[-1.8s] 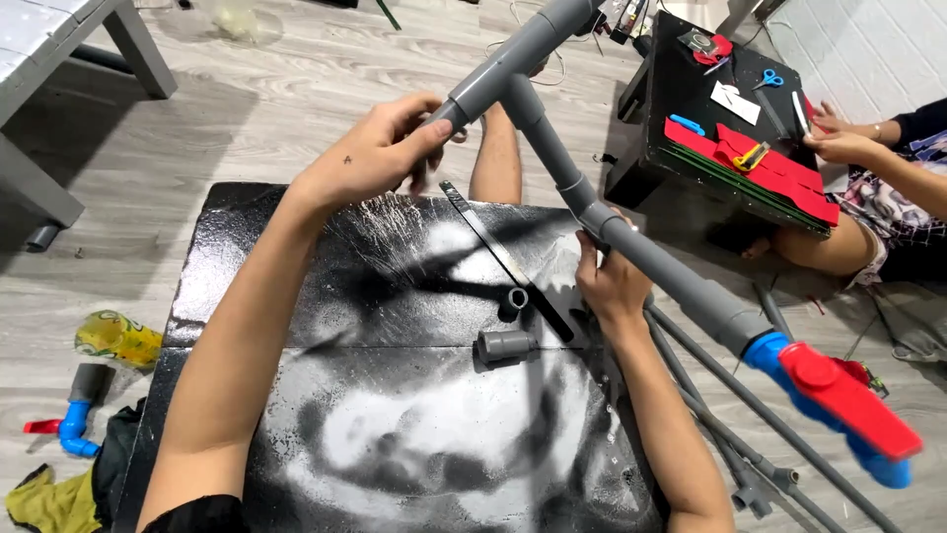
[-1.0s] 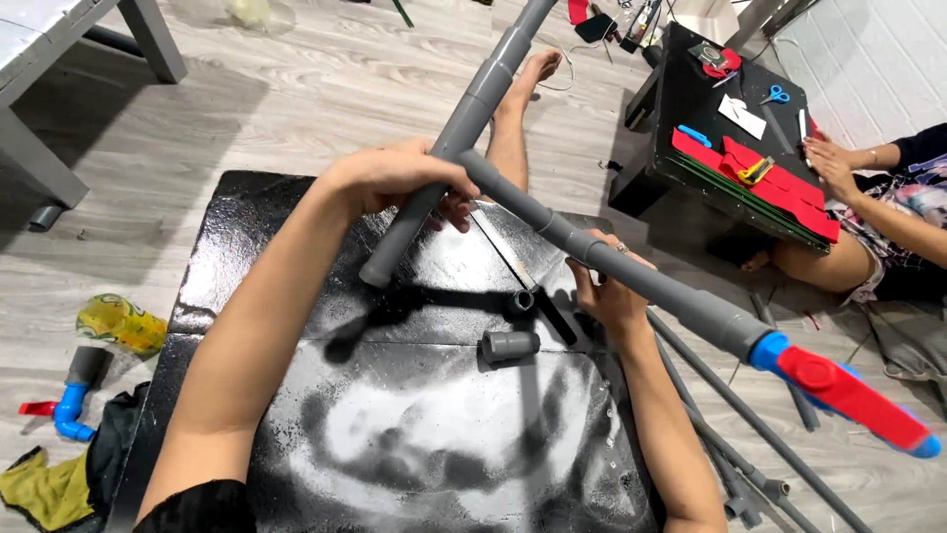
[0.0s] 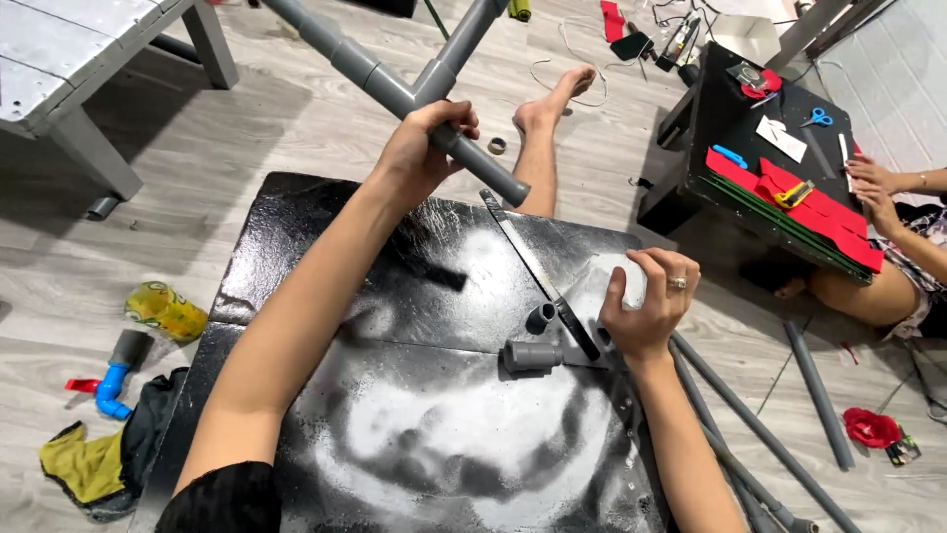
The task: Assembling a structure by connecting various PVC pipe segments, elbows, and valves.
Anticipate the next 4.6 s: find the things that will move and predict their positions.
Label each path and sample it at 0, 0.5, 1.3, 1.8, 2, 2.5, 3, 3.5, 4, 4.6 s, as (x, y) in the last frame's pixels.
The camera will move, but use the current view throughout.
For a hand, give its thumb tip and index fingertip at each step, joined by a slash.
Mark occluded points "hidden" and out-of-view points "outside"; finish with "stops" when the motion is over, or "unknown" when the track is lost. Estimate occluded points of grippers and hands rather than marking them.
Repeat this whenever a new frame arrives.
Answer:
gray PVC pipe assembly with valve and blue tap: (432, 83) (450, 80) (467, 77) (625, 95) (654, 120) (523, 120) (459, 128) (505, 51) (521, 27) (537, 29)
short gray PVC pipe segment: (497, 178) (503, 185) (510, 191) (587, 274) (592, 285) (604, 296) (626, 221) (724, 145) (713, 116) (705, 97)
left hand: (466, 99)/(449, 124) (467, 106)/(480, 115) (486, 109)/(489, 129) (589, 197)/(597, 222) (609, 212)/(619, 231) (570, 253)/(567, 243) (539, 172)/(532, 169) (584, 70)/(616, 22) (589, 49)/(587, 67) (622, 58)/(618, 80)
right hand: (618, 264)/(625, 251) (619, 266)/(625, 252) (604, 262)/(605, 252) (574, 279)/(600, 247) (573, 285)/(596, 263) (583, 305)/(585, 273) (570, 209)/(625, 194) (631, 161)/(714, 124) (632, 121)/(688, 105) (683, 95)/(696, 93)

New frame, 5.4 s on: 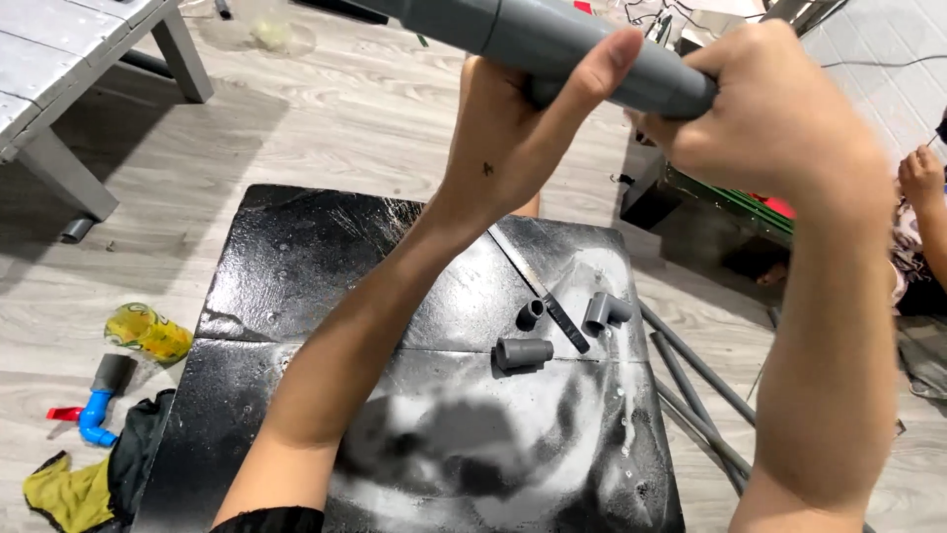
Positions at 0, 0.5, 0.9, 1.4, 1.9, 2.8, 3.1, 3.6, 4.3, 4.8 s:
gray PVC pipe assembly with valve and blue tap: (533, 37) (358, 147) (280, 148) (249, 193) (217, 76) (234, 55) (294, 21) (405, 108) (500, 128) (516, 86)
short gray PVC pipe segment: (692, 93) (586, 239) (559, 275) (559, 274) (560, 277) (570, 281) stops
left hand: (618, 68)/(614, 80) outside/(333, 23) outside/(412, 19) (438, 187)/(393, 176) (364, 122)/(337, 110) (366, 135)/(351, 108) (391, 169)/(381, 126) (522, 228)/(476, 197) (470, 329)/(474, 307) (428, 123)/(432, 105)
right hand: (655, 120)/(673, 119) (613, 261)/(614, 213) (574, 297)/(571, 247) (570, 294)/(569, 253) (563, 291)/(557, 259) (602, 253)/(598, 241) (591, 258)/(590, 246) (575, 265)/(577, 235) (599, 246)/(618, 220) (616, 240)/(636, 208)

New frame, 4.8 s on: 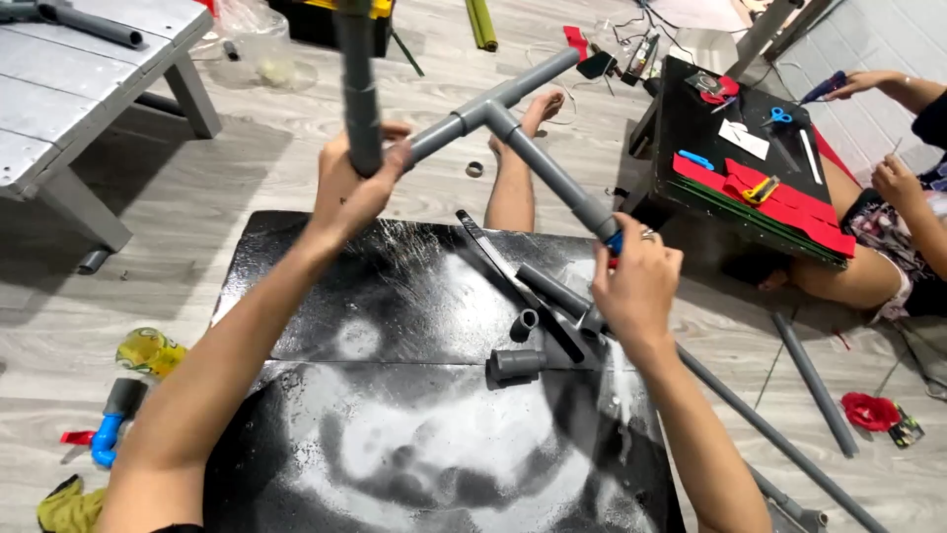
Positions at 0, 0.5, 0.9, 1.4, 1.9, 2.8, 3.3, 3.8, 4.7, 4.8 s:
gray PVC pipe assembly with valve and blue tap: (488, 111) (413, 167) (408, 241) (416, 246) (417, 263) (420, 264) stops
short gray PVC pipe segment: (553, 290) (553, 290) (553, 290) (545, 305) (505, 361) (510, 376) stops
hacksaw blade: (519, 287) (519, 287) (519, 287) (519, 287) (519, 287) (524, 315) (516, 329) (532, 278) (541, 274) (540, 272)
gray PVC reducer coupling: (518, 364) (518, 364) (514, 356) (513, 446) stops
small gray PVC elbow: (524, 324) (524, 324) (531, 324) (557, 369) (537, 400) (539, 419) stops
left hand: (409, 149)/(411, 133) (277, 112)/(265, 124) (299, 165)/(293, 196) (296, 173)/(292, 200) (309, 195)/(303, 218) (310, 199)/(308, 225) (319, 208)/(310, 218) (322, 223)/(310, 224) stops
right hand: (597, 249)/(613, 217) (556, 332)/(565, 302) (519, 376)/(521, 324) (556, 334)/(564, 298) (529, 368)/(528, 356) (565, 369)/(569, 357) (611, 364)/(603, 355) (594, 348)/(595, 322) (595, 346)/(592, 314) (592, 345)/(588, 304)

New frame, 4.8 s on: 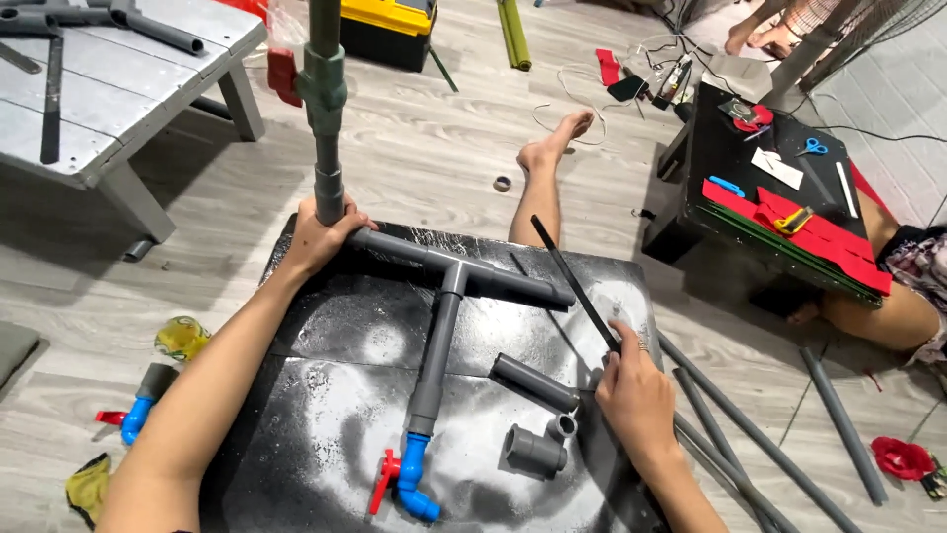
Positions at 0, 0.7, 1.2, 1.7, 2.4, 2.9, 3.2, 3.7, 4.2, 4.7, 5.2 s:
hacksaw blade: (576, 284) (566, 294) (563, 295) (563, 296) (561, 295) (561, 294) (586, 281) (577, 291) (572, 293) (571, 293) (615, 221)
right hand: (617, 362)/(616, 321) (610, 366)/(612, 313) (609, 368)/(599, 325) (607, 369)/(599, 325) (608, 371)/(599, 326) (607, 371)/(599, 327) (624, 359)/(625, 325) (614, 369)/(607, 326) (612, 369)/(606, 328) (607, 367)/(604, 327) (622, 280)/(630, 249)

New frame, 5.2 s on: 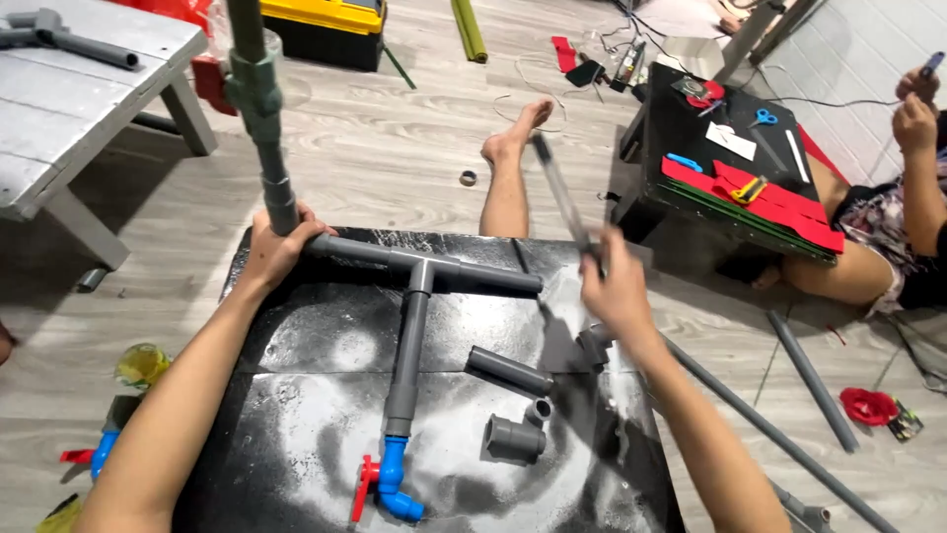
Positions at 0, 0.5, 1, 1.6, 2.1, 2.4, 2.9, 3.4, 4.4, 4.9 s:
hacksaw blade: (565, 204) (533, 188) (522, 263) (521, 256) (521, 259) (522, 258) (541, 263) (550, 278) (539, 280) (538, 282)
right hand: (585, 262)/(589, 231) (570, 265)/(559, 226) (557, 338)/(542, 297) (540, 339)/(536, 301) (538, 333)/(533, 301) (540, 333)/(535, 300) (565, 344)/(559, 294) (556, 351)/(557, 323) (564, 339)/(551, 306) (565, 341)/(552, 316)

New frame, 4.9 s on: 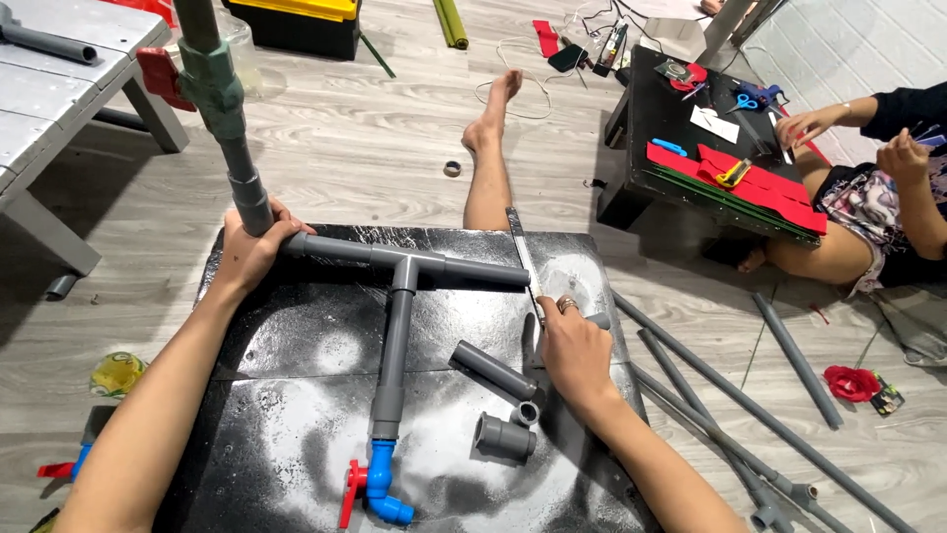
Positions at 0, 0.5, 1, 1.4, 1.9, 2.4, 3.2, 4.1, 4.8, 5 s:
gray PVC pipe assembly with valve and blue tap: (407, 268) (406, 267) (406, 268) (405, 269) (404, 268) (444, 139) (522, 105) (585, 111) (601, 180) (604, 185)
hacksaw blade: (527, 269) (527, 270) (528, 272) (527, 272) (533, 271) (538, 292) stops
left hand: (302, 222)/(294, 229) (300, 221)/(292, 230) (300, 221)/(292, 229) (303, 220)/(293, 228) (291, 221)/(281, 224) (296, 112)/(292, 124) (376, 123)/(388, 139) (467, 176)/(459, 146) (510, 279)/(498, 263) (518, 299)/(503, 278)
right hand: (554, 327)/(541, 303) (545, 326)/(538, 308) (538, 316)/(540, 299) (531, 318)/(536, 292) (518, 319)/(522, 304) (562, 247)/(502, 253) (562, 310)/(543, 248) (616, 261)/(627, 253) (603, 224)/(649, 145) (591, 212)/(653, 135)

